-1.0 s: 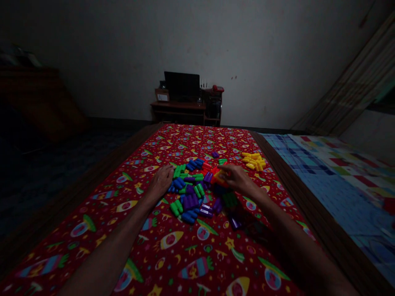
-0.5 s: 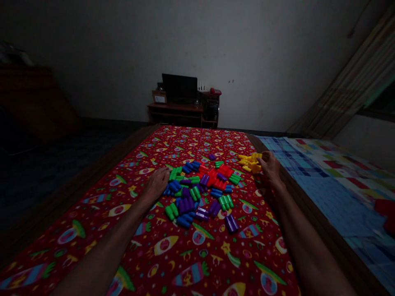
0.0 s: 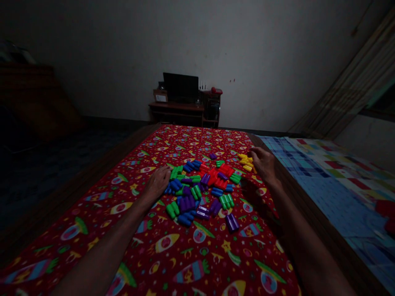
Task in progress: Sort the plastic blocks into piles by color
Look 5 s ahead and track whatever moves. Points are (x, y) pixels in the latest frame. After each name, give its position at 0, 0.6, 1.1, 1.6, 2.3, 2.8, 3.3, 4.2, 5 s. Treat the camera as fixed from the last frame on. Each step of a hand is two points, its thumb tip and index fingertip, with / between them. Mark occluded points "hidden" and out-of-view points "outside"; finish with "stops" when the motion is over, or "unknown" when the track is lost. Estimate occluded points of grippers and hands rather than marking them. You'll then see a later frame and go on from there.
yellow plastic block: hidden (197, 179) (197, 183) (195, 192) (193, 197) (231, 150) (203, 167) (253, 157) (252, 158)
purple plastic block: hidden hidden hidden hidden hidden (230, 161) (197, 177) (184, 176) (184, 176)
left hand: (169, 171)/(173, 171) (169, 172)/(173, 171) (169, 172)/(173, 170) (168, 172)/(173, 171) (169, 172)/(172, 170) (169, 171)/(172, 171) (192, 173)/(193, 173) (180, 173)/(179, 172) (161, 166)/(166, 166)
right hand: (249, 154)/(245, 152) (198, 184)/(192, 172) (197, 188)/(193, 179) (198, 191)/(194, 182) (197, 195)/(200, 196) (230, 152)/(230, 157) (204, 168)/(204, 168) (258, 155)/(256, 156) (213, 162)/(204, 162)

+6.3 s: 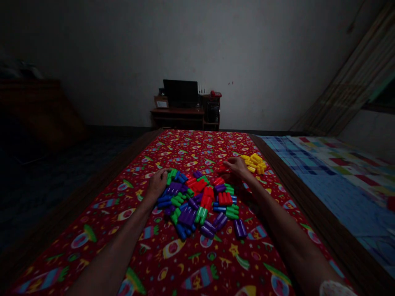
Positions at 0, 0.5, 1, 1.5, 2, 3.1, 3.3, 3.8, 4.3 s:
red plastic block: (224, 169) (227, 162) (227, 162) (227, 162) hidden hidden hidden hidden hidden
red plastic block: (218, 182) (218, 181) (229, 167) (220, 164) (220, 164) hidden hidden hidden hidden
red plastic block: (200, 187) (200, 187) (200, 187) (200, 184) (226, 167) hidden hidden hidden hidden
red plastic block: hidden hidden hidden hidden (192, 183) (192, 183) (190, 184) (227, 158) (228, 157)
right hand: (222, 163)/(225, 170) (223, 177)/(221, 177) (230, 164)/(228, 162) (202, 187)/(201, 187) (226, 164)/(228, 164) (212, 166)/(207, 163) (195, 187)/(190, 187) (228, 159)/(226, 157) (189, 186)/(184, 180)

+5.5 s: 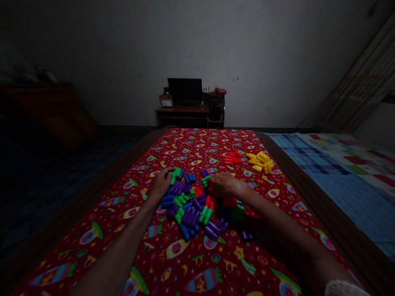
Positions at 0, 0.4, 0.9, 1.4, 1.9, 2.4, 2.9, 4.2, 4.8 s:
red plastic block: (212, 190) (230, 158) (231, 159) (236, 162) hidden hidden hidden hidden hidden
red plastic block: (198, 192) (198, 192) (198, 192) (192, 193) (199, 182) (234, 159) (233, 156) hidden hidden
red plastic block: (230, 201) (230, 201) (230, 201) (230, 201) (230, 201) (230, 201) (228, 199) (237, 160) (236, 161)
right hand: (210, 193)/(211, 190) (228, 160)/(226, 158) (232, 155)/(229, 154) (191, 202)/(190, 195) (198, 186)/(197, 177) (234, 153)/(234, 149) (227, 205)/(220, 201) (241, 152)/(239, 151) (210, 207)/(202, 201)

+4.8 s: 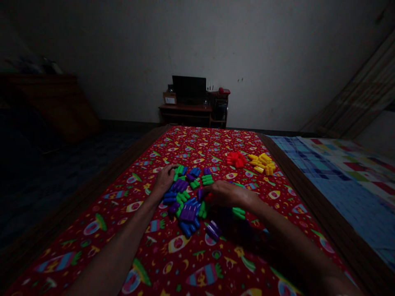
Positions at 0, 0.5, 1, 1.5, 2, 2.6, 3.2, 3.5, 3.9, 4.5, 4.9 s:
pile of mixed-color plastic blocks: (199, 203) (199, 203) (199, 203) (199, 203) (199, 203) (198, 209) (199, 215) stops
red plastic block: (209, 197) (215, 170) (237, 157) (238, 158) (238, 158) hidden hidden hidden hidden hidden hidden
purple plastic block: hidden hidden hidden hidden hidden hidden (226, 185) (273, 183) (275, 187) stops
purple plastic block: hidden hidden hidden hidden hidden hidden (215, 205) (215, 205) (215, 205) (246, 186) (230, 197)
left hand: (173, 170)/(179, 168) (173, 170)/(179, 168) (173, 170)/(179, 168) (173, 170)/(178, 168) (175, 167)/(179, 161) (190, 173)/(197, 170) (183, 167)/(191, 169) (187, 169)/(192, 169) (187, 172)/(191, 170) (187, 170)/(192, 168) (232, 200)/(235, 182)
right hand: (211, 205)/(204, 199) (217, 172)/(212, 164) (238, 150)/(239, 152) (243, 151)/(240, 156) (222, 180)/(219, 171) (201, 171)/(196, 178) (226, 188)/(221, 176) (269, 184)/(268, 179) (228, 198)/(223, 192) (248, 182)/(246, 179) (231, 192)/(227, 187)

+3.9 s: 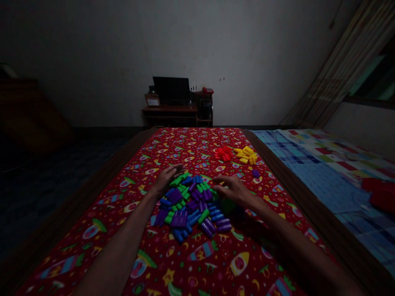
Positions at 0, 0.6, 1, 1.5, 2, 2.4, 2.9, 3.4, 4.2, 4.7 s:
pile of mixed-color plastic blocks: (193, 206) (193, 206) (193, 206) (193, 206) (192, 204) (189, 199) (186, 197) (187, 198) (191, 195) (190, 194)
purple plastic block: (207, 196) (233, 176) (219, 186) (227, 189) (227, 188) (227, 185) (243, 174) (254, 175) stops
purple plastic block: hidden hidden hidden hidden hidden hidden hidden (216, 190) (248, 176) (248, 179)
left hand: (179, 169)/(182, 168) (179, 167)/(183, 166) (221, 187)/(222, 172) (229, 202)/(230, 196) (236, 216)/(239, 211) (227, 199)/(226, 193) (218, 192)/(219, 189) (216, 228)/(223, 219) (174, 191)/(180, 184) (174, 186)/(179, 181)
right hand: (217, 187)/(213, 183) (234, 172)/(232, 170) (220, 182)/(216, 179) (228, 193)/(219, 187) (234, 187)/(226, 179) (231, 187)/(228, 184) (243, 177)/(241, 176) (221, 190)/(214, 185) (248, 174)/(244, 173) (201, 196)/(192, 192)

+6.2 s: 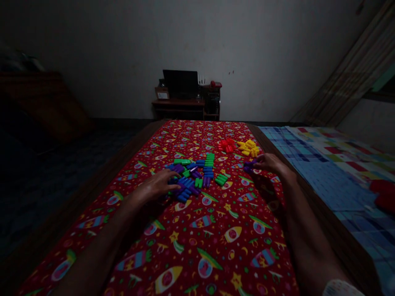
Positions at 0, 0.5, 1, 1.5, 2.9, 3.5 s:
purple plastic block: hidden hidden (225, 165) (259, 164) (259, 167) (259, 167)
purple plastic block: hidden hidden hidden (198, 181) hidden (256, 162)
purple plastic block: hidden hidden hidden hidden (191, 168) (209, 172)
left hand: (179, 185)/(179, 178) (185, 182)/(184, 178) (195, 190)/(198, 183) (195, 186)/(199, 177) (190, 168)/(191, 166) (206, 173)/(206, 172)
right hand: (254, 166)/(255, 167) (241, 163)/(241, 162) (226, 163)/(224, 164) (263, 162)/(264, 167) unknown

